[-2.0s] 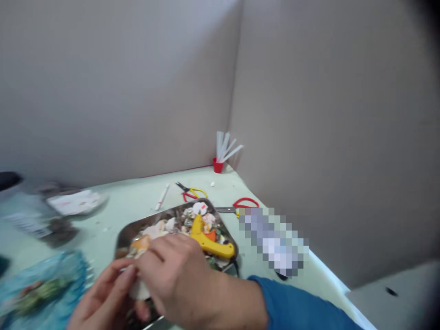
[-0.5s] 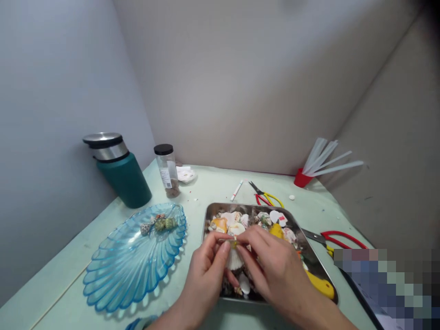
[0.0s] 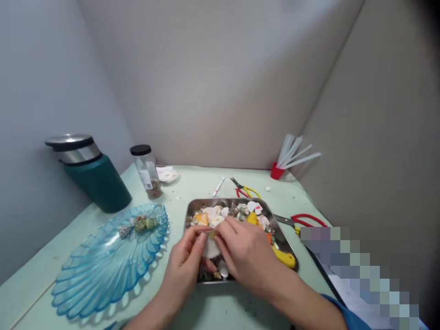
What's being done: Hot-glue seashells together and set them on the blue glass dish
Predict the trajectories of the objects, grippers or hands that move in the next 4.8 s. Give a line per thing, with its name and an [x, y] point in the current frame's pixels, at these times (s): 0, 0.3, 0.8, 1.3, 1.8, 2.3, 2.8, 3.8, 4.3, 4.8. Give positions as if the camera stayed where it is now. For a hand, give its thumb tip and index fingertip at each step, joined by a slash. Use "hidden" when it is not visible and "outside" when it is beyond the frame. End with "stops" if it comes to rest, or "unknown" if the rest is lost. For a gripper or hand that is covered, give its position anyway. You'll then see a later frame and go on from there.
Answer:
white scallop shell with thin stick: [211, 247] [212, 246] [212, 246] [210, 250] [212, 247] [210, 251] [213, 253] stops
left hand: [211, 231]/[211, 230] [210, 235]/[209, 232] [214, 238]/[209, 232] [213, 235]/[211, 236] [210, 239]/[211, 237] [208, 237]/[208, 232] [213, 236]/[212, 236] [209, 239]/[212, 245] [207, 240]/[213, 245] [212, 245]/[209, 243]
right hand: [220, 235]/[221, 241] [219, 236]/[221, 238] [219, 240]/[220, 239] [219, 240]/[221, 241] [219, 238]/[221, 246] [219, 237]/[217, 236] [219, 240]/[220, 242] [220, 243]/[216, 247] [217, 248]/[209, 247] [218, 248]/[219, 249]

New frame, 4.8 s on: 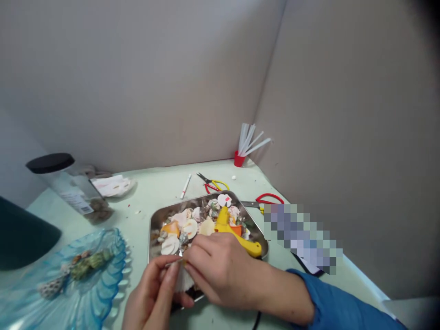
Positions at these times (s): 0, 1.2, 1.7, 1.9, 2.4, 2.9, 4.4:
white scallop shell with thin stick: [183, 278] [187, 282] [184, 267] [183, 262] [181, 249] [183, 246] [180, 250]
left hand: [181, 269]/[179, 262] [176, 260]/[179, 258] unknown

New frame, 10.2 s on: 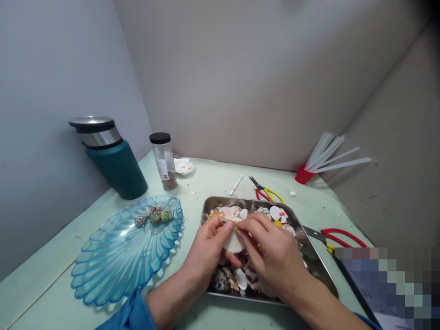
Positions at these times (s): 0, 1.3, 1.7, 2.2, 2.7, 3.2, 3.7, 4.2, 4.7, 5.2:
white scallop shell with thin stick: [234, 240] [235, 234] [235, 232] [237, 230] [235, 231] [237, 230] stops
left hand: [236, 222]/[238, 227] [236, 215]/[238, 222] [235, 213]/[236, 220] [241, 216]/[240, 218] [235, 213]/[236, 219] [238, 216]/[239, 218] [242, 219]/[241, 219] [241, 220]/[241, 217] [242, 220]/[241, 219] [244, 222]/[242, 220]
right hand: [243, 232]/[237, 231] [246, 226]/[242, 225] [247, 224]/[245, 227] [248, 223]/[244, 225] [247, 225]/[243, 225] [249, 224]/[245, 224] [248, 225]/[243, 221] [248, 222]/[246, 224] [249, 223]/[246, 226] [250, 225]/[248, 229]

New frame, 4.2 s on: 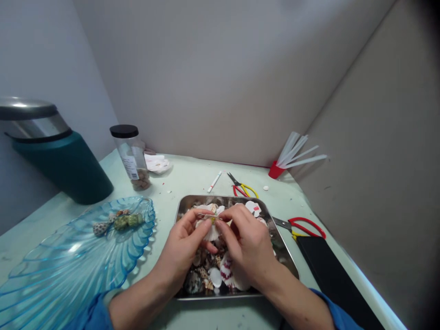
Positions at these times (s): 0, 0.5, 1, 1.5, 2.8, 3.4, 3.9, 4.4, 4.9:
white scallop shell with thin stick: [212, 230] [212, 229] [213, 230] [210, 232] [212, 233] [209, 235] [207, 234] [203, 227] [200, 221]
yellow hot glue gun: [236, 237] [236, 237] [236, 237] [236, 237] [236, 237] [236, 237] [245, 243] [252, 247] [246, 238]
left hand: [214, 220]/[214, 216] [214, 220]/[214, 218] [216, 222]/[215, 220] [211, 217]/[211, 220] [214, 220]/[213, 221] [212, 217]/[213, 223] [209, 214]/[212, 221] [204, 211]/[208, 217] [201, 210]/[204, 209]
right hand: [220, 221]/[219, 223] [221, 222]/[219, 226] [222, 224]/[220, 228] [220, 225]/[217, 224] [220, 221]/[224, 231] [219, 223]/[218, 228] [219, 223]/[216, 228] [246, 237]/[252, 233] [256, 251]/[246, 234]

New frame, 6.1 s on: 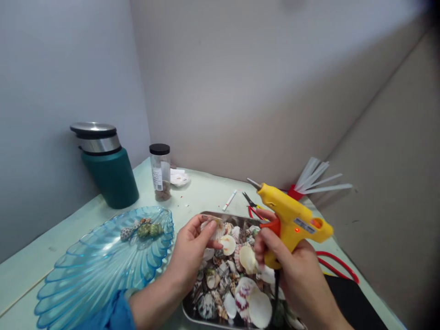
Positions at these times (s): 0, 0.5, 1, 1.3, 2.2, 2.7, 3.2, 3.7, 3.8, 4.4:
white scallop shell with thin stick: [214, 230] [216, 231] [245, 283] [220, 327] [245, 279] [226, 250] [220, 255] [219, 253] [219, 254] [216, 257]
yellow hot glue gun: [289, 218] [266, 239] [311, 177] [335, 175] [305, 237] [287, 272] [262, 285] [261, 293] [261, 296] [256, 300]
left hand: [220, 221]/[219, 222] [221, 223]/[221, 222] [255, 269]/[257, 271] [232, 300]/[245, 327] [255, 273]/[259, 287] [232, 243]/[229, 238] [227, 244]/[224, 244] [225, 247]/[222, 247] stops
right hand: [269, 225]/[261, 215] [257, 259]/[252, 247] [287, 187]/[281, 179] [305, 187]/[297, 174] unknown

